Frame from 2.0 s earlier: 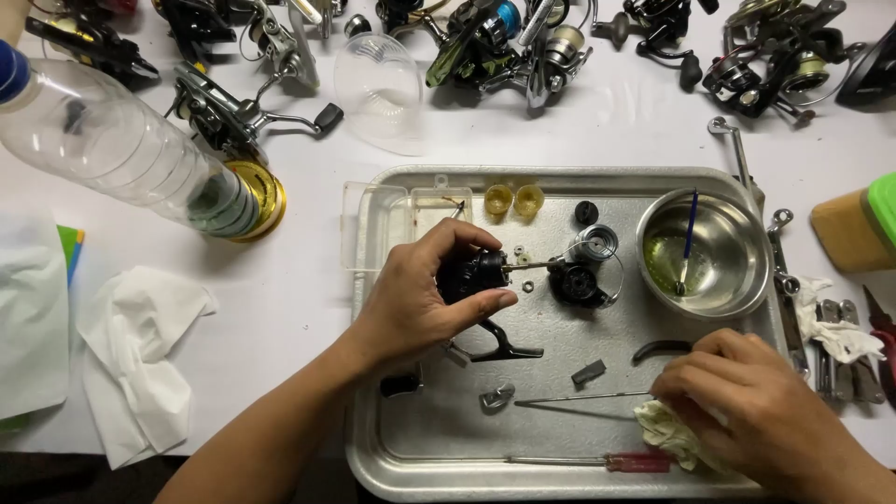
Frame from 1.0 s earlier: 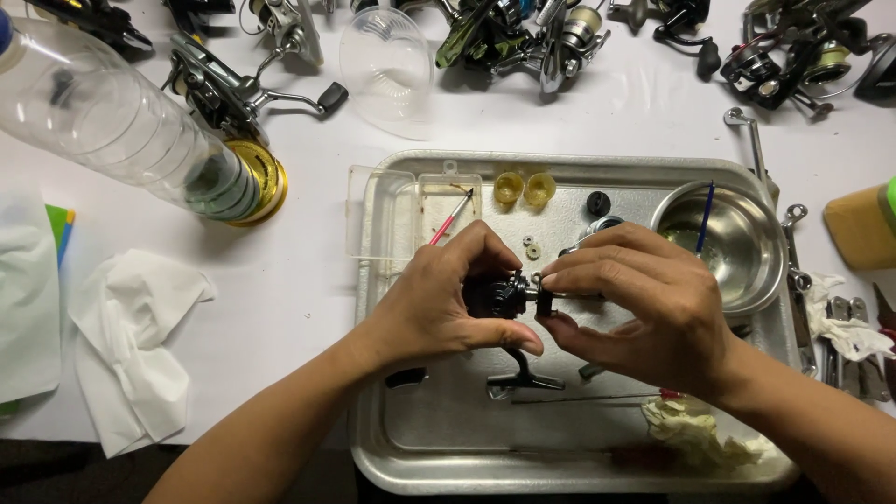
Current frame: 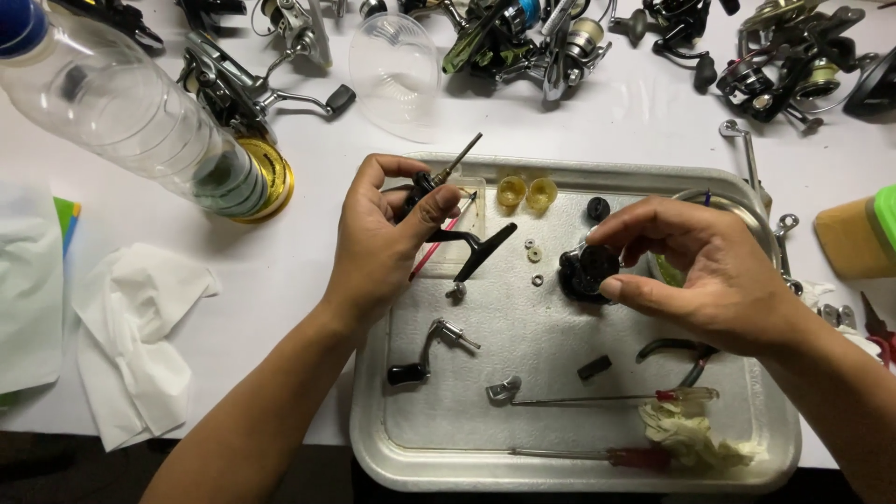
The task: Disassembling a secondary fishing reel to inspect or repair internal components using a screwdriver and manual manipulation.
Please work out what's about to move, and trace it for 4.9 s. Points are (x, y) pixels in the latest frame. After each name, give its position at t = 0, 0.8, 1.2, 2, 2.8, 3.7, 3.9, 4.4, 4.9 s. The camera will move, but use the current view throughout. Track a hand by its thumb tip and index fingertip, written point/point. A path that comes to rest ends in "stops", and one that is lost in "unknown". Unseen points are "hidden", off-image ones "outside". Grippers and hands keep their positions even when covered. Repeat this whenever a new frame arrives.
black fishing reel body with shaft: (417, 200) (402, 189) (438, 205) (561, 222) (565, 263) (556, 256) (558, 248) (568, 269) (567, 274)
black round clutch ring: (599, 263) (525, 233) (503, 231) stops
left hand: (453, 193)/(426, 175) (429, 172)/(405, 162) (481, 217)/(443, 166) (580, 257)/(562, 198) (565, 292)/(550, 239) (566, 297)/(553, 230) (558, 286)/(552, 222) (553, 274)/(543, 234) (550, 274)/(541, 235)
right hand: (604, 290)/(592, 243) (525, 254)/(531, 223) (524, 250)/(515, 209) (601, 339)/(605, 309) (587, 338)/(584, 332) (605, 330)/(616, 313) (637, 299)/(640, 266) (653, 258)/(634, 241) (644, 255)/(622, 237)

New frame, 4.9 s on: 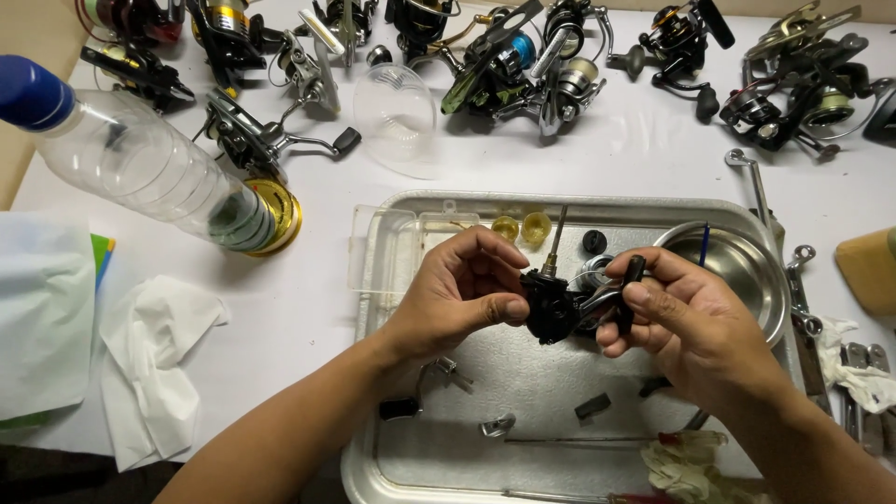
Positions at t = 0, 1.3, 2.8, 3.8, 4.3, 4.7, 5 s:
black fishing reel body with shaft: (550, 309) (545, 303) (521, 300) (463, 257) (434, 242) (364, 209) (356, 199)
small curved chrome cover: (497, 426) (497, 426) (497, 426) (497, 426) (497, 426) (485, 425) (489, 348)
left hand: (526, 311)/(520, 271) (517, 283)/(521, 273) (502, 298)/(546, 278) (428, 267)/(472, 225) (397, 255)/(449, 206) (327, 223)/(379, 170) (320, 215)/(366, 170)
right hand: (631, 291)/(612, 272) (630, 298)/(620, 280) (630, 295)/(619, 257) (664, 442)/(663, 424) (530, 416)/(532, 416) (488, 418)/(509, 424) (488, 358)/(487, 352)

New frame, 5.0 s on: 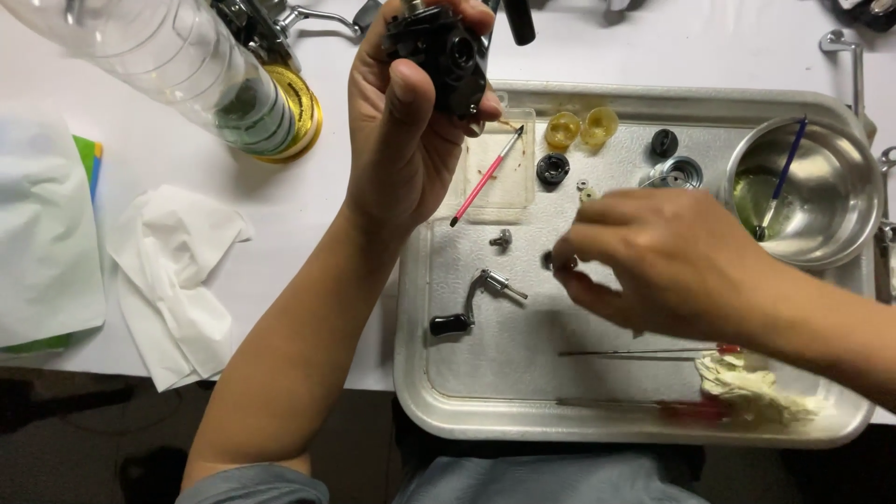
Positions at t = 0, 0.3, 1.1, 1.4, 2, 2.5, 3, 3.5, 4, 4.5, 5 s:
black fishing reel body with shaft: (442, 59) (423, 48) (351, 20) (352, 19) (349, 20) (420, 47) (515, 131) (553, 131) (557, 130) (558, 136) (565, 144)
small curved chrome cover: (556, 260) (522, 221) (468, 177) (438, 164) (451, 164) stops
left hand: (405, 76)/(448, 21) (385, 60)/(425, 15) (303, 38)/outside (306, 40)/outside (300, 38)/outside (373, 66)/(425, 0) (489, 131)/(510, 89) (528, 121)/(558, 99) (531, 110)/(571, 105) (534, 111)/(574, 104) (536, 115)/(583, 108)
right hand: (560, 271)/(556, 264) (558, 220)/(557, 223) (475, 177)/(480, 174) (444, 168)/(442, 162) (480, 13)/(495, 29) (600, 97)/(602, 81) (783, 351)/(788, 344) (726, 354)/(738, 344) (736, 364)/(740, 349) (724, 350)/(735, 338) (742, 353)/(742, 337)

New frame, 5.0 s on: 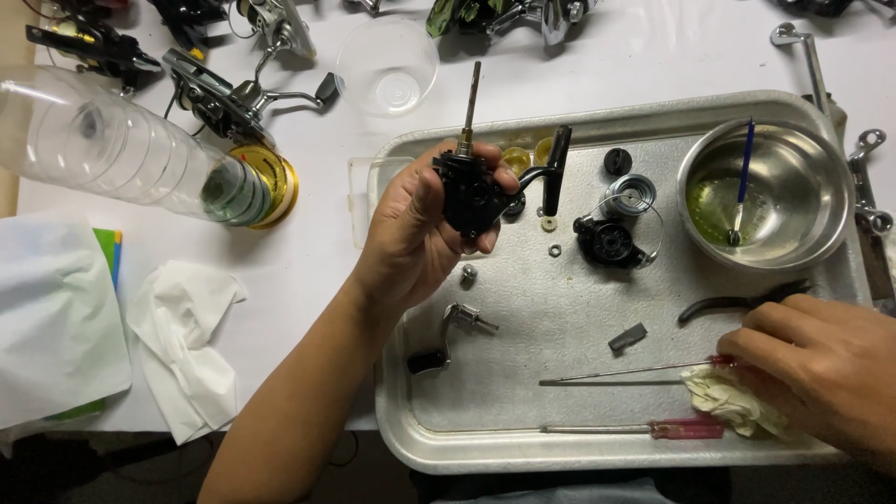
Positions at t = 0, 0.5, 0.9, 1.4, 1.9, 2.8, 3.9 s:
black fishing reel body with shaft: (470, 193) (467, 194) (466, 195) (431, 178) (411, 148) (301, 138) (287, 136)
pink paintbrush: (446, 221) (446, 221) (446, 221) (446, 221) (446, 221) (422, 241) (516, 145)
red-handled screwdriver: (645, 428) (645, 428) (644, 429) (647, 418) (656, 329) (437, 226) (555, 84)
long clear-handled screwdriver: (657, 368) (643, 340) stops
left hand: (429, 176)/(489, 156) (434, 183)/(480, 162) (438, 181)/(480, 163) (397, 166)/(446, 144) (387, 153)/(422, 106) (267, 151)/(296, 102) (252, 143)/(287, 96)
right hand: (725, 364)/(723, 347) (708, 387)/(723, 372) (663, 434)/(674, 420) (652, 409)/(673, 404) (699, 334)/(672, 320) (438, 216)/(451, 211) (541, 119)/(523, 115)

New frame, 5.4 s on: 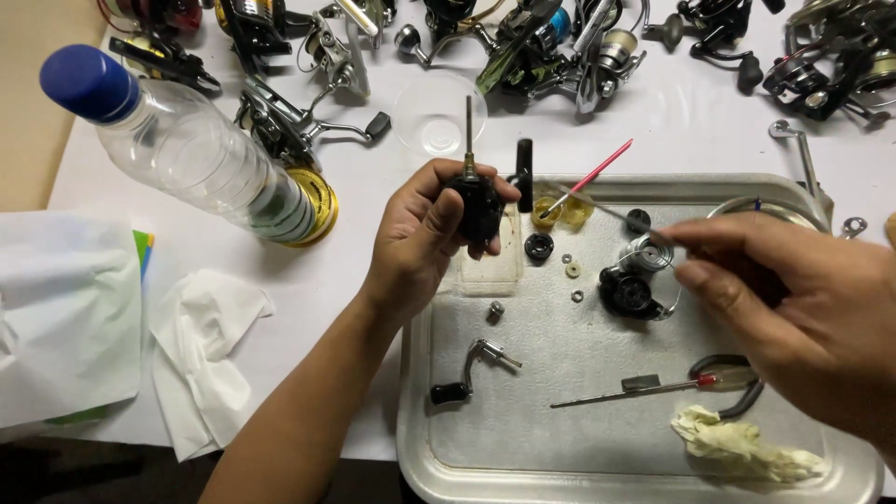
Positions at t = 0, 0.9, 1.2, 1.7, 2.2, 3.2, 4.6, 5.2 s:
black fishing reel body with shaft: (476, 204) (532, 264) (531, 261) (531, 259) (534, 260) (503, 229) (501, 216) (498, 211)
red-handled screwdriver: (658, 235) (680, 309) (679, 305) (680, 303) (682, 305) (649, 280) (627, 228) (631, 226)
left hand: (455, 198)/(488, 180) (518, 254)/(545, 239) (515, 252)/(535, 234) (516, 253)/(543, 233) (519, 254)/(543, 233) (493, 220)/(524, 199) (494, 209)/(509, 183) (490, 207)/(503, 178)
right hand: (691, 264)/(663, 231) (709, 334)/(677, 300) (702, 329)/(672, 295) (700, 324)/(674, 290) (699, 324)/(675, 291) (640, 313)/(642, 258) (640, 230)/(636, 229) (625, 240)/(632, 213)

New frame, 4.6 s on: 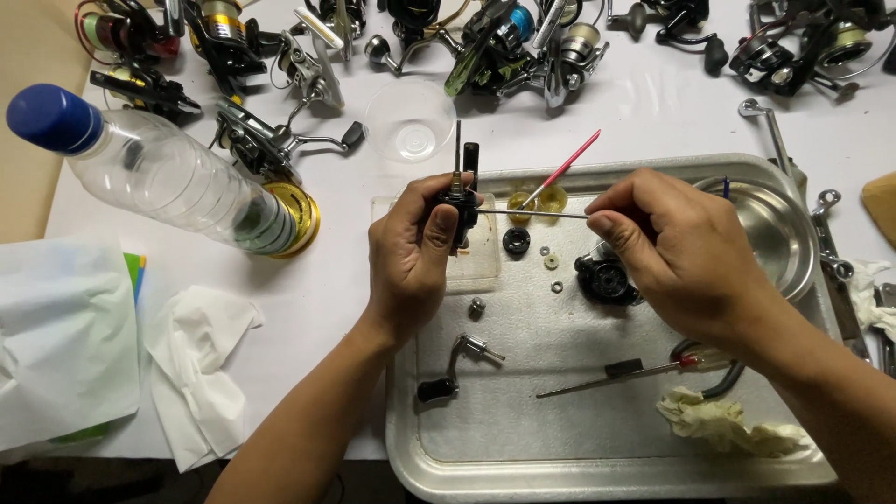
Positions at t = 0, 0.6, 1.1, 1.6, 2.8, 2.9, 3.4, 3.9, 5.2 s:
black fishing reel body with shaft: (459, 214) (456, 210) (453, 208) (447, 209) (442, 207) (441, 207) (447, 215) (459, 223) (448, 203)
red-handled screwdriver: (588, 217) (593, 215) (589, 210) (573, 209) (552, 212) (551, 210) (575, 222) (567, 230) (592, 211)
left hand: (449, 208)/(468, 182) (445, 206)/(462, 178) (444, 208)/(459, 175) (439, 207)/(452, 174) (436, 203)/(443, 170) (433, 196)/(450, 174) (420, 199)/(465, 178) (436, 206)/(477, 188) (438, 196)/(455, 174)
right hand: (600, 218)/(598, 218) (586, 229)/(594, 203) (573, 233)/(602, 209) (564, 216)/(567, 211) (531, 225)/(543, 210) (532, 224)/(546, 206) (575, 236)/(562, 219) (573, 241)/(559, 228) (578, 236)/(600, 211)

